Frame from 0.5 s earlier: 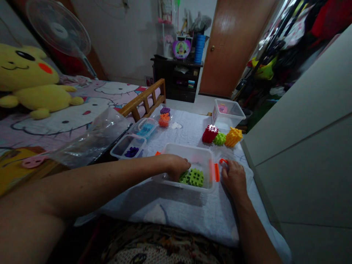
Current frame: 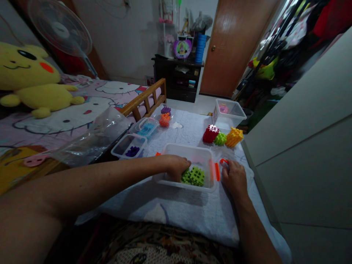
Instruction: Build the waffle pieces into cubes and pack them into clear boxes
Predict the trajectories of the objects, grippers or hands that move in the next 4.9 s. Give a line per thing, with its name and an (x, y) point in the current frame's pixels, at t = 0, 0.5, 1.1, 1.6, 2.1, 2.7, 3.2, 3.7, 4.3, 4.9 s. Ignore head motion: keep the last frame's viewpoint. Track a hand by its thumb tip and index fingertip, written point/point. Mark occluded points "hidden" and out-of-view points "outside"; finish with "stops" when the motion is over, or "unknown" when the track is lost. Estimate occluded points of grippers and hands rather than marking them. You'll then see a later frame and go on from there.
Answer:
red waffle piece stack: (212, 132) (212, 132) (212, 132) (212, 132) (212, 132) (212, 132) (214, 133) (214, 131) (206, 140) (183, 162)
left hand: (177, 186)/(189, 170) (179, 186)/(191, 170) (180, 181)/(191, 165) (173, 183)/(188, 171) (188, 173)/(195, 172) (205, 140)/(210, 138) (209, 141)/(215, 127) (209, 139)/(212, 130) (199, 150)/(206, 140) (180, 165)/(182, 159)

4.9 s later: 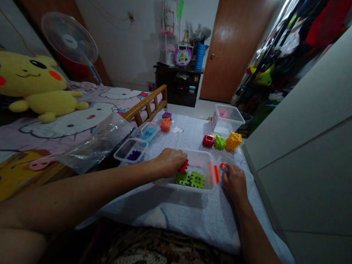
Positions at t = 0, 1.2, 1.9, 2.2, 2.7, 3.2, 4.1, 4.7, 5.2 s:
clear lid with orange handle: (228, 166) (228, 166) (228, 166) (228, 166) (228, 166) (228, 166) (234, 167) (229, 158) (186, 163)
red waffle piece stack: (183, 166) (189, 167) (188, 166) (188, 169) (192, 169) (193, 168) (189, 168) (189, 168) hidden
left hand: (180, 169)/(183, 163) (183, 172)/(186, 163) (180, 171)/(186, 161) (178, 170)/(187, 160) (181, 170)/(184, 167) (184, 168)/(186, 165) (184, 164)/(189, 166) (159, 157)/(164, 153) (153, 156)/(158, 152)
right hand: (226, 171)/(223, 166) (225, 171)/(224, 166) (226, 171)/(223, 167) (226, 172)/(223, 167) (226, 172)/(223, 167) (226, 171)/(223, 167) (236, 170)/(231, 166) (240, 158)/(232, 153) (190, 163)/(184, 160)

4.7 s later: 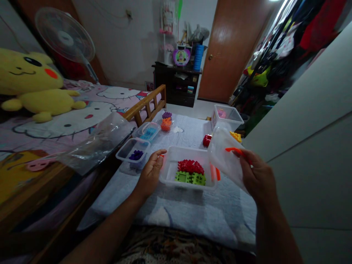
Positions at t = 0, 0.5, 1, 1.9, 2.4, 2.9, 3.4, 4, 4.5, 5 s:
clear box with orange latches: (189, 168) (189, 168) (189, 168) (189, 174) (189, 175) (189, 175) (188, 172) (188, 136) (194, 121) (191, 124)
clear lid with orange handle: (231, 157) (189, 162) (187, 164) (189, 166) (189, 165) (190, 166) (189, 164) (189, 126) (195, 111) (192, 116)
left hand: (162, 156)/(167, 152) (156, 155)/(161, 151) (166, 157)/(163, 152) (168, 161)/(166, 152) (167, 162)/(166, 151) (169, 163)/(167, 151) (165, 166)/(165, 159) (169, 130)/(168, 126) unknown
right hand: (241, 157)/(233, 151) (193, 162)/(187, 159) (188, 164)/(181, 161) (214, 171)/(218, 158) (210, 172)/(215, 155) (208, 171)/(215, 155) (211, 175)/(209, 171) (207, 136)/(207, 137) (208, 118)/(208, 119) (204, 123)/(203, 123)

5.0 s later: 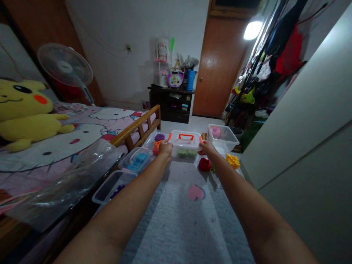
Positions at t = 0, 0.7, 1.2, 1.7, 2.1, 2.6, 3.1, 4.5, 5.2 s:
large clear plastic tub: (222, 139) (222, 139) (222, 138) (224, 138) (223, 139) (230, 129) (196, 187) (184, 203) (195, 207)
left hand: (174, 145)/(172, 141) (177, 157)/(172, 146) (188, 168)/(192, 162) (213, 148)/(219, 141) (213, 147)/(220, 140) (218, 144)/(228, 136) (206, 252)/(215, 243) (141, 224)/(155, 221) (163, 214)/(156, 190)
right hand: (199, 145)/(198, 145) (209, 142)/(210, 140) (215, 144)/(217, 139) unknown

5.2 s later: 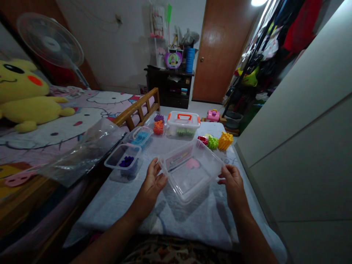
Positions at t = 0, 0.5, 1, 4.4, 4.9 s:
large clear plastic tub: (191, 170) (190, 169) (195, 169) hidden (193, 177)
left hand: (164, 173)/(157, 158) (172, 157)/(168, 144) (176, 158)/(174, 147) unknown
right hand: (222, 167)/(221, 169) (219, 174)/(217, 180) (223, 170)/(223, 180) unknown

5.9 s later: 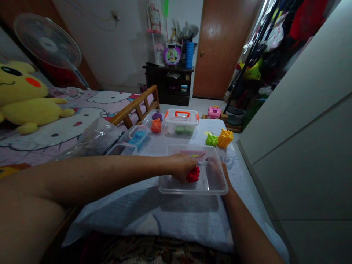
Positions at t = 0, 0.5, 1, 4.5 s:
red waffle cube: (193, 174) (196, 172) (207, 172) (192, 163)
large clear plastic tub: (192, 172) (192, 172) (192, 172) (180, 167)
left hand: (183, 182)/(190, 173) (187, 180)/(193, 171) (199, 184)/(203, 170) (154, 145)/(159, 137)
right hand: (210, 161)/(205, 162) (209, 162)/(205, 162) (209, 161)/(204, 163) (208, 144)/(205, 130)

